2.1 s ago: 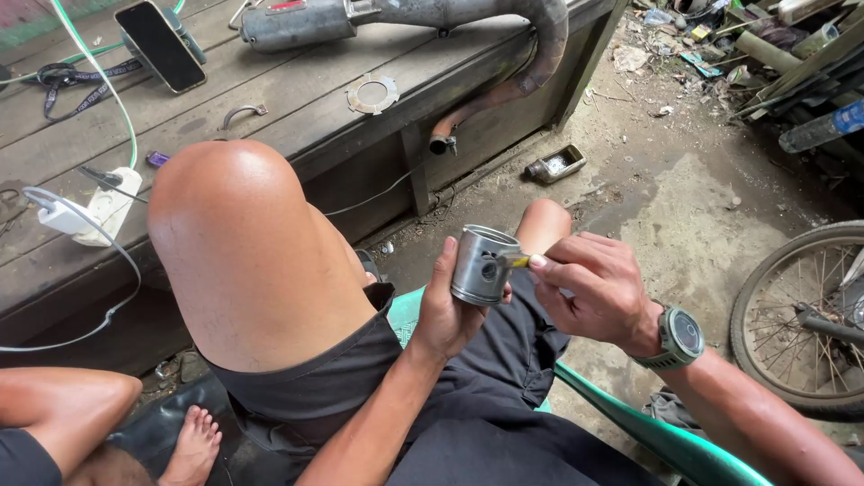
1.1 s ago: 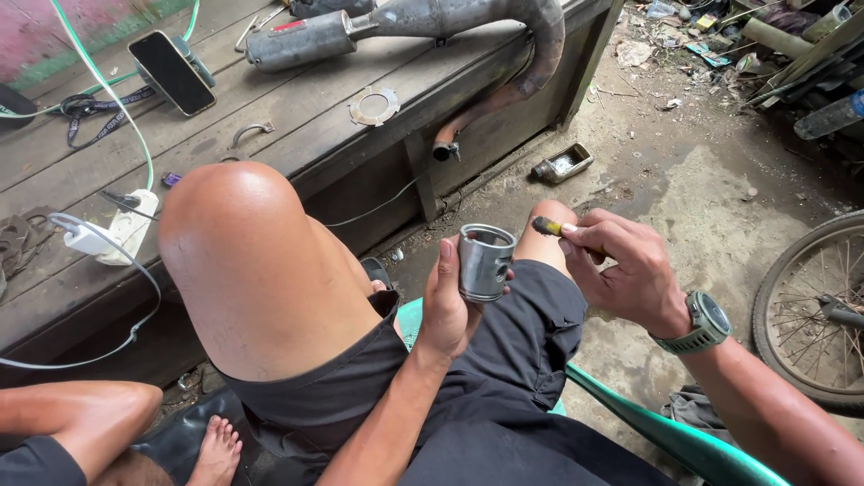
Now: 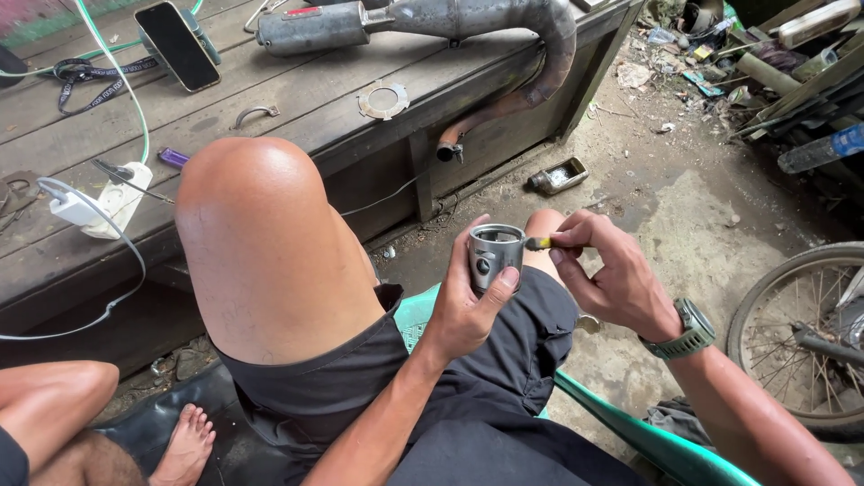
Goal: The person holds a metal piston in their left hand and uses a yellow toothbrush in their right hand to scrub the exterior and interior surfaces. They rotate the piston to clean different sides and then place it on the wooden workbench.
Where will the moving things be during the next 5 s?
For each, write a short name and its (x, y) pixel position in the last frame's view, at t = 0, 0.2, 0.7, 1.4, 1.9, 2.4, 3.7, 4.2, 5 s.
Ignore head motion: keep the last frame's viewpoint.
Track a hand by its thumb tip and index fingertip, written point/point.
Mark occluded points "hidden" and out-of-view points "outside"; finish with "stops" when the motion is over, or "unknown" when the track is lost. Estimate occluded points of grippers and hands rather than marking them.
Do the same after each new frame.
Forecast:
small yellow brush: (544, 243) (534, 254) (542, 247) (539, 252) (540, 248) (535, 255) (522, 262) (522, 264) (511, 274)
left hand: (511, 274)/(483, 218) (525, 278)/(487, 223) (518, 279)/(480, 225) (528, 284)/(477, 229) (521, 283)/(471, 228) (518, 282)/(477, 229) (517, 282)/(476, 212) (523, 284)/(483, 212) (535, 300)/(492, 226)
right hand: (552, 255)/(558, 245) (541, 262)/(548, 255) (550, 253)/(561, 257) (547, 257)/(555, 259) (549, 254)/(557, 258) (543, 260)/(552, 264) (532, 267)/(540, 274) (532, 269)/(537, 273) (526, 275)/(535, 287)

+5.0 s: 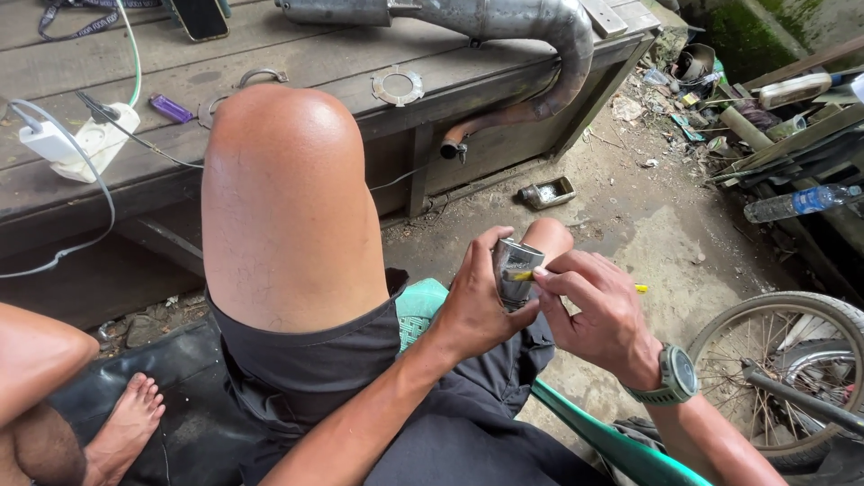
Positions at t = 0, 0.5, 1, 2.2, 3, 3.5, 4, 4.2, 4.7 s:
metal piston: (516, 273) (504, 262) (506, 263) (510, 265) (503, 257) (505, 261) stops
small yellow brush: (524, 275) (543, 270) (517, 284) (517, 292) (534, 281) (545, 273) (522, 291) (531, 281) (549, 269)
left hand: (541, 304)/(508, 227) (534, 289)/(493, 214) (529, 295)/(495, 219) (530, 302)/(496, 213) (530, 292)/(488, 210) (534, 295)/(494, 212) stops
right hand: (540, 278)/(546, 291) (555, 276)/(563, 287) (533, 286)/(540, 300) (533, 297)/(540, 306) (550, 286)/(558, 300) (556, 282)/(564, 293) (537, 300)/(546, 310) (546, 287)/(557, 301) (560, 276)/(572, 293)

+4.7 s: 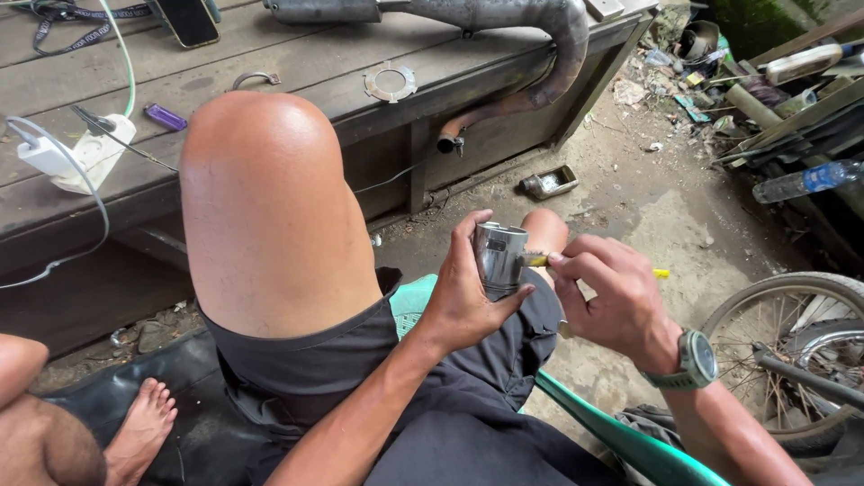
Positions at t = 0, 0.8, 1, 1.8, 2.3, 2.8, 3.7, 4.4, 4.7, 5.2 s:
metal piston: (499, 258) (508, 266) (508, 265) (508, 266) (506, 264) (510, 266) (511, 266) (513, 268) (511, 267) (521, 272)
small yellow brush: (541, 261) (522, 277) (523, 280) (548, 255) (522, 272) (547, 258) (543, 259) (524, 267) (526, 264) (532, 269)
left hand: (527, 292)/(487, 210) (530, 300)/(497, 215) (530, 299)/(496, 216) (529, 296)/(498, 212) (524, 294)/(497, 215) (529, 296)/(500, 215) (527, 295)/(501, 215) (528, 301)/(502, 221) (528, 296)/(503, 215) (533, 302)/(514, 220)
right hand: (553, 268)/(566, 284) (541, 272)/(553, 291) (539, 277)/(551, 296) (561, 257)/(572, 270) (538, 276)/(549, 289) (560, 266)/(569, 278) (555, 268)/(564, 280) (536, 274)/(547, 286) (537, 271)/(550, 284) (544, 276)/(557, 289)

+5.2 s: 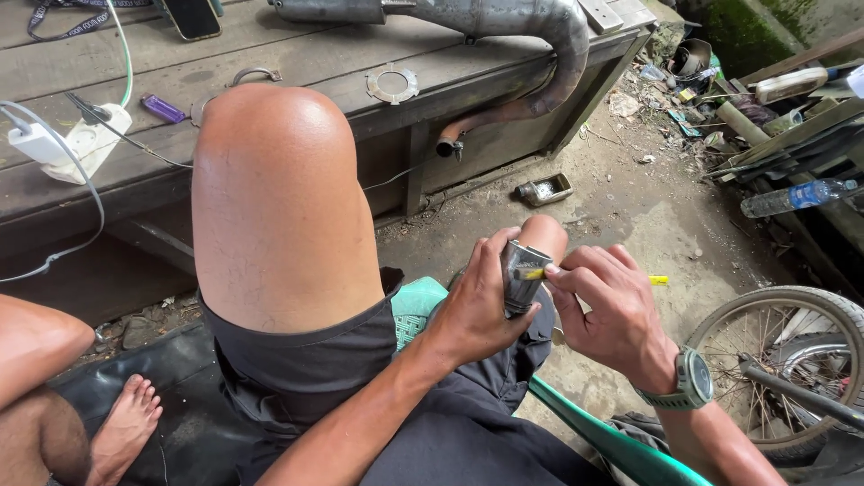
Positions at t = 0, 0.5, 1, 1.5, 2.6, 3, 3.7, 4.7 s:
metal piston: (522, 277) (511, 269) (509, 266) (516, 273) (507, 263) stops
small yellow brush: (535, 274) (568, 261) (561, 258) (523, 273) (585, 251) (569, 252) (564, 242) (573, 243)
left hand: (533, 307)/(516, 225) (532, 301)/(501, 218) (530, 298)/(498, 217) (527, 304)/(511, 223) (529, 296)/(495, 214) (534, 293)/(496, 213) (530, 291)/(486, 205) (536, 299)/(494, 205)
right hand: (546, 281)/(559, 295) (579, 266)/(584, 271) (573, 265)/(578, 275) (538, 277)/(546, 289) (592, 258)/(597, 266) (577, 259)/(582, 266) (573, 249)/(577, 252) (581, 249)/(583, 249)

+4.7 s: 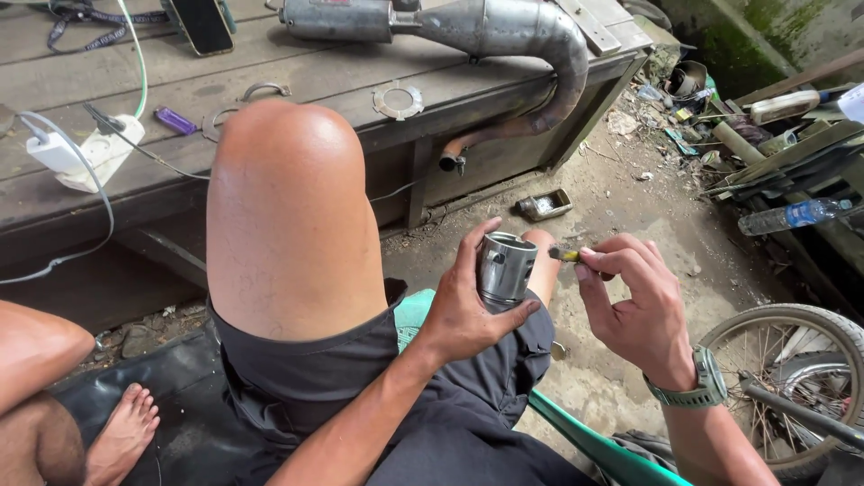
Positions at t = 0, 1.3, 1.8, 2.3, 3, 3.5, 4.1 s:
small yellow brush: (571, 255) (550, 262) (538, 270) (550, 263) (548, 265) (548, 265) (543, 270)
left hand: (535, 310)/(495, 217) (528, 293)/(490, 225) stops
right hand: (579, 262)/(581, 262) (561, 268)/(564, 271) (547, 275)/(553, 281) (562, 268)/(564, 273) (557, 270)/(560, 276) (557, 270)/(564, 277) (554, 275)/(559, 284)

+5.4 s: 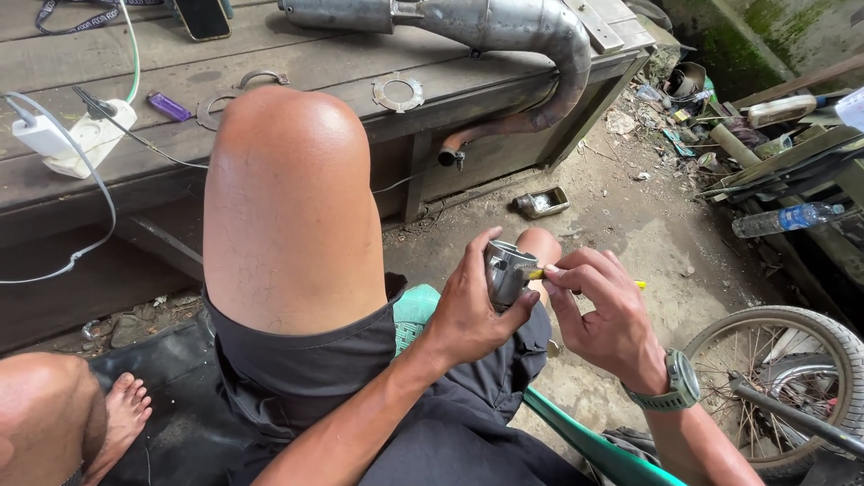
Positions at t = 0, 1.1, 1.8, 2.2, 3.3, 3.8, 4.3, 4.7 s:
metal piston: (508, 273) (504, 268) (498, 260) (497, 264) (499, 263) (493, 265) stops
small yellow brush: (536, 274) (549, 266) (568, 252) (545, 263) (536, 259) (542, 254) (529, 263) (533, 255)
left hand: (536, 297)/(497, 226) (535, 289)/(493, 214) (528, 290)/(491, 211) (524, 293)/(490, 220) (525, 300)/(496, 220) (520, 300)/(491, 223) stops
right hand: (546, 278)/(552, 287) (558, 273)/(564, 279) (576, 258)/(581, 262) (552, 268)/(555, 273) (544, 264)/(548, 270) (550, 260)/(554, 265) (540, 268)/(543, 274) (541, 260)/(543, 268)

